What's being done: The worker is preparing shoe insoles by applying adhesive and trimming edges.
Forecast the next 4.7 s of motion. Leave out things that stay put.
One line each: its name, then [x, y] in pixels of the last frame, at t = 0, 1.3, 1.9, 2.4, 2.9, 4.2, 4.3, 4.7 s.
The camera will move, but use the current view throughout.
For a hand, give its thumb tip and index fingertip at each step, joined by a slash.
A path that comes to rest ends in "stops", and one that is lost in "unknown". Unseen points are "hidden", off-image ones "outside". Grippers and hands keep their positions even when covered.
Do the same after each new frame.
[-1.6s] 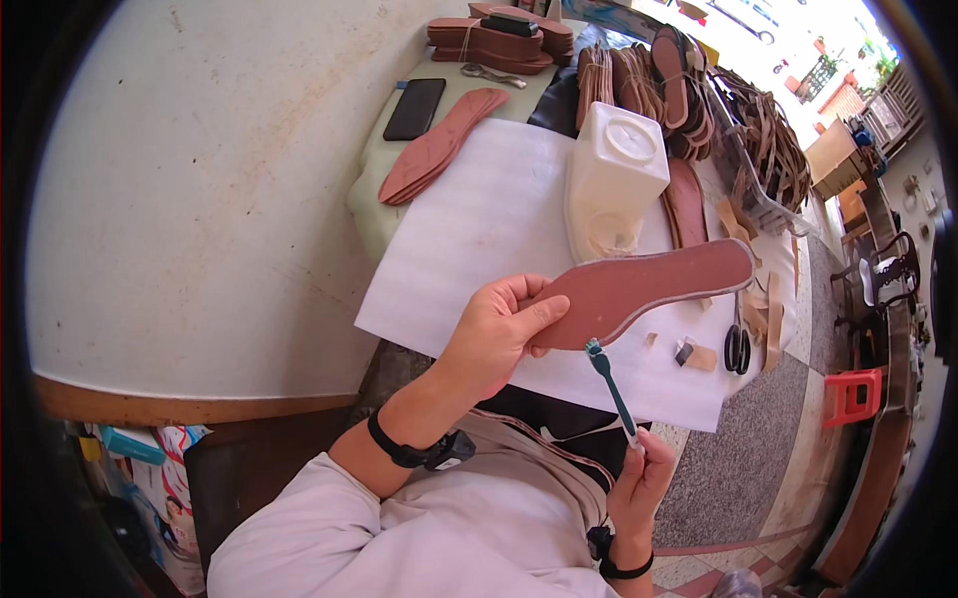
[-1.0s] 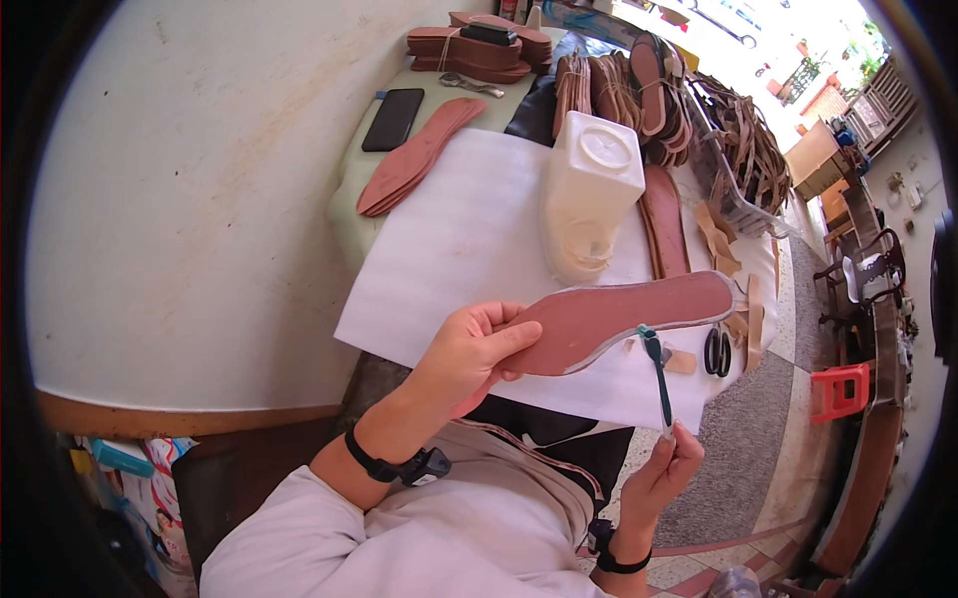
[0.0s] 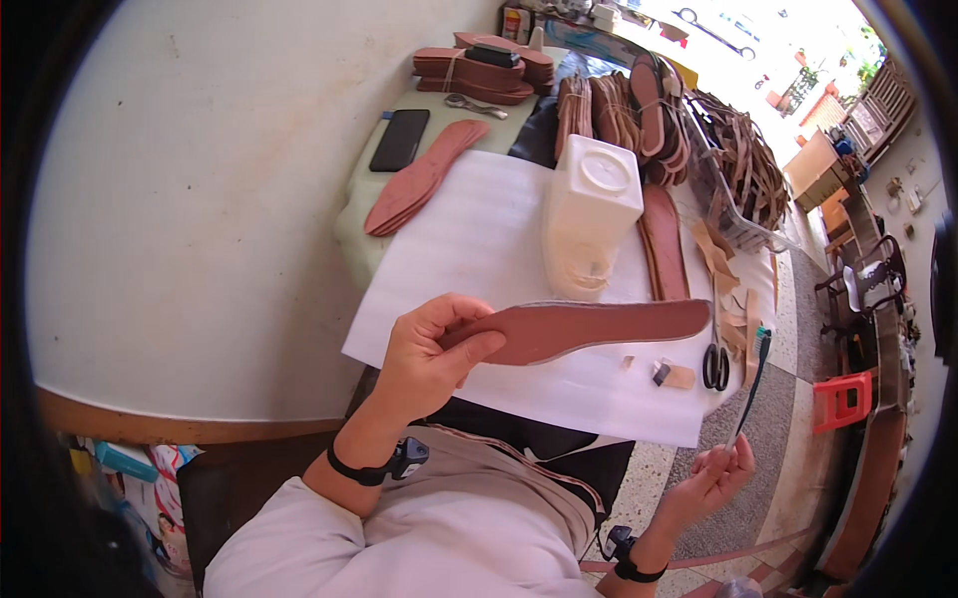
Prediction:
reddish-brown insole: [576, 326] [537, 337] [531, 337] [525, 336] [526, 336] [529, 352] stops
teal and white toothbrush: [753, 386] [700, 372] [631, 361] [552, 352] [584, 362] [610, 366] [613, 367] [623, 369]
left hand: [495, 337]/[493, 322] [478, 348]/[492, 318] [466, 334]/[452, 286] [471, 331]/[450, 285] [470, 332]/[449, 289] [450, 332]/[431, 282] stops
right hand: [727, 452]/[736, 436] [689, 439]/[697, 424] [657, 431]/[659, 414] [599, 420]/[598, 401] [625, 426]/[622, 411] [650, 428]/[648, 412] [653, 428]/[652, 412] [660, 435]/[653, 423]

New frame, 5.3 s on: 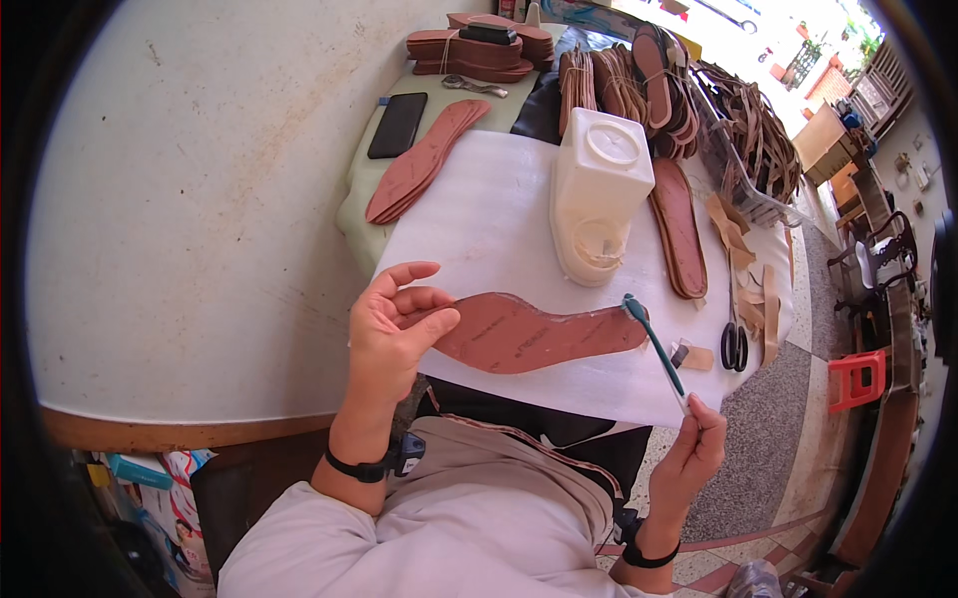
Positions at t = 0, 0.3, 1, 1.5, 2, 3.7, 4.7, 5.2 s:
reddish-brown insole: [536, 335] [529, 330] [533, 358] [536, 354] hidden [581, 332] [588, 342] [582, 344]
teal and white toothbrush: [659, 350] [673, 347] [654, 270] [649, 265] [658, 284] [594, 414] [669, 404] [710, 404]
right hand: [693, 416]/[693, 401] [703, 418]/[703, 403] [710, 310]/[706, 300] [705, 302]/[701, 298] [713, 327]/[701, 329] [640, 466]/[636, 451] [685, 464]/[687, 448] [707, 464]/[712, 445]

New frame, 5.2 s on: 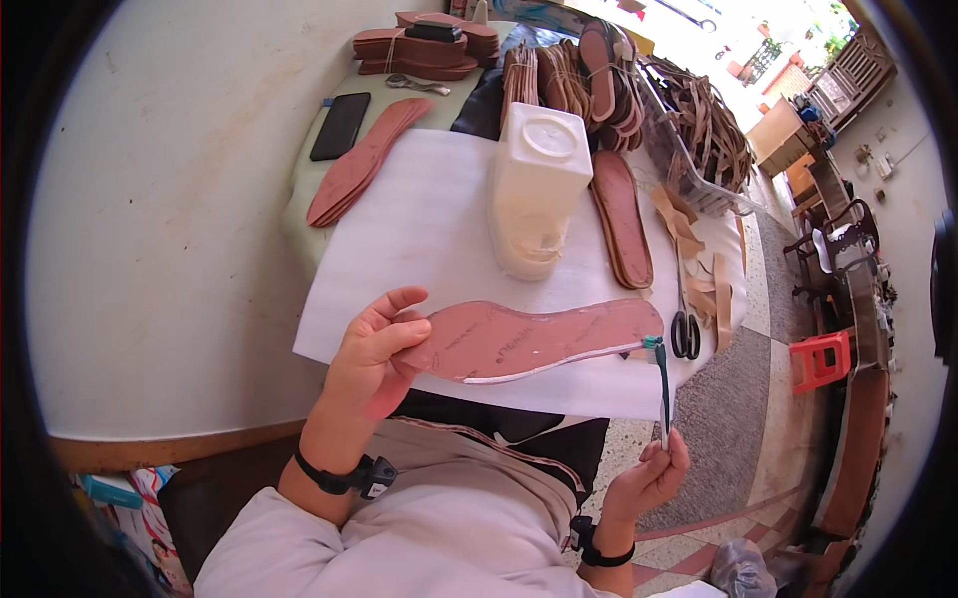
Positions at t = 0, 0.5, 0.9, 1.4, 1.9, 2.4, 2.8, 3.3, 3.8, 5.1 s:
reddish-brown insole: [524, 339] [521, 345] [517, 355] [516, 354] [516, 358] [523, 359] [518, 368] [511, 354] [506, 357] [482, 348]
teal and white toothbrush: [665, 393] [668, 387] [668, 377] [663, 369] [609, 374] [580, 380] [553, 370] [562, 369] [568, 367] [651, 277]
left hand: [420, 324]/[422, 291] [409, 332]/[405, 292] [415, 345]/[394, 300] [419, 350]/[395, 309] [430, 353]/[404, 318] [443, 347]/[420, 317] [451, 357]/[427, 329] [433, 348]/[407, 319] [423, 339]/[403, 306] [373, 328]/[350, 303]
right hand: [666, 453]/[670, 434] [670, 450]/[671, 431] [677, 443]/[676, 425] [671, 440]/[672, 424] [634, 448]/[637, 426] [624, 450]/[625, 433] [610, 440]/[610, 422] [621, 437]/[618, 419] [621, 436]/[620, 420] [710, 314]/[694, 311]

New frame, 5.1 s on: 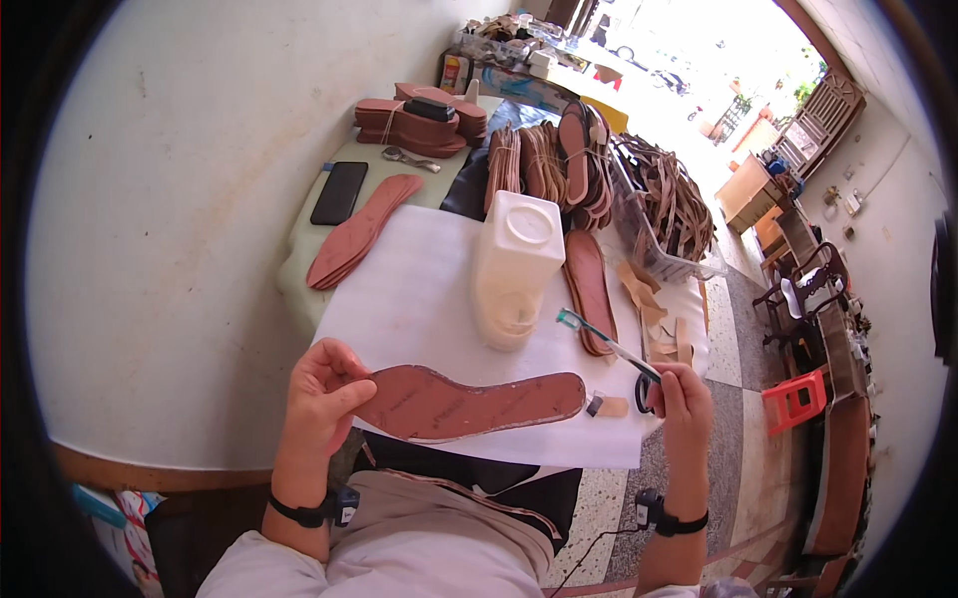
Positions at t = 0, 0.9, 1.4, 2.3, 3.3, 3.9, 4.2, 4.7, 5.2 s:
reddish-brown insole: [464, 407] [476, 397] [488, 397] [489, 419] [495, 415] [494, 414] [490, 411] [490, 390] [481, 393]
teal and white toothbrush: [611, 344] [556, 327] stops
brown leather edging strip: hidden hidden hidden hidden [699, 246] [728, 220] [735, 276] [665, 349] [619, 330]
left hand: [369, 387]/[350, 364] [384, 381]/[366, 357] [392, 369]/[379, 347] [412, 377]/[401, 355] [419, 380]/[405, 360] [420, 378]/[408, 359] [414, 375]/[404, 357] [421, 376]/[424, 346] [417, 387]/[435, 370]
right hand: [667, 372]/[652, 370] [589, 354]/[594, 351] [677, 358]/[675, 354] [702, 241]/[707, 246] [695, 244]/[700, 245] [736, 227]/[734, 226] [754, 254]/[760, 243] [689, 352]/[686, 328] [617, 343]/[609, 346]

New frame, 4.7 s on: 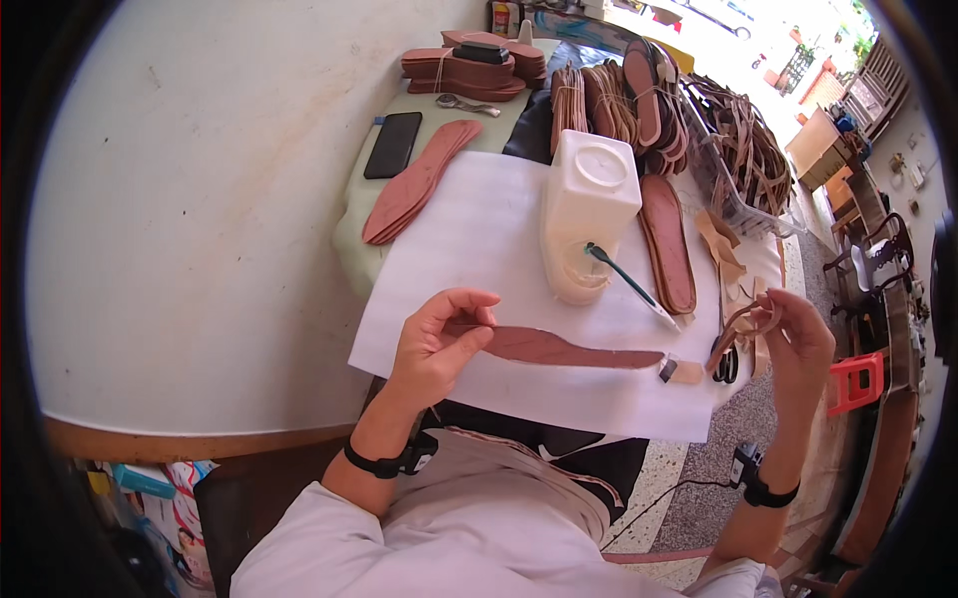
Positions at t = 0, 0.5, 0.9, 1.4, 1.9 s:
brown leather edging strip: [747, 315] [703, 290] [675, 308] [649, 332] [641, 332]
left hand: [487, 335]/[491, 303] [483, 347]/[502, 328] [498, 354]/[505, 331] [506, 347]/[511, 328] [510, 345]/[517, 325]
right hand: [771, 321]/[770, 294] [700, 305]/[691, 308] [684, 296]/[659, 278] [671, 310]/[650, 294] [661, 332]/[641, 293]

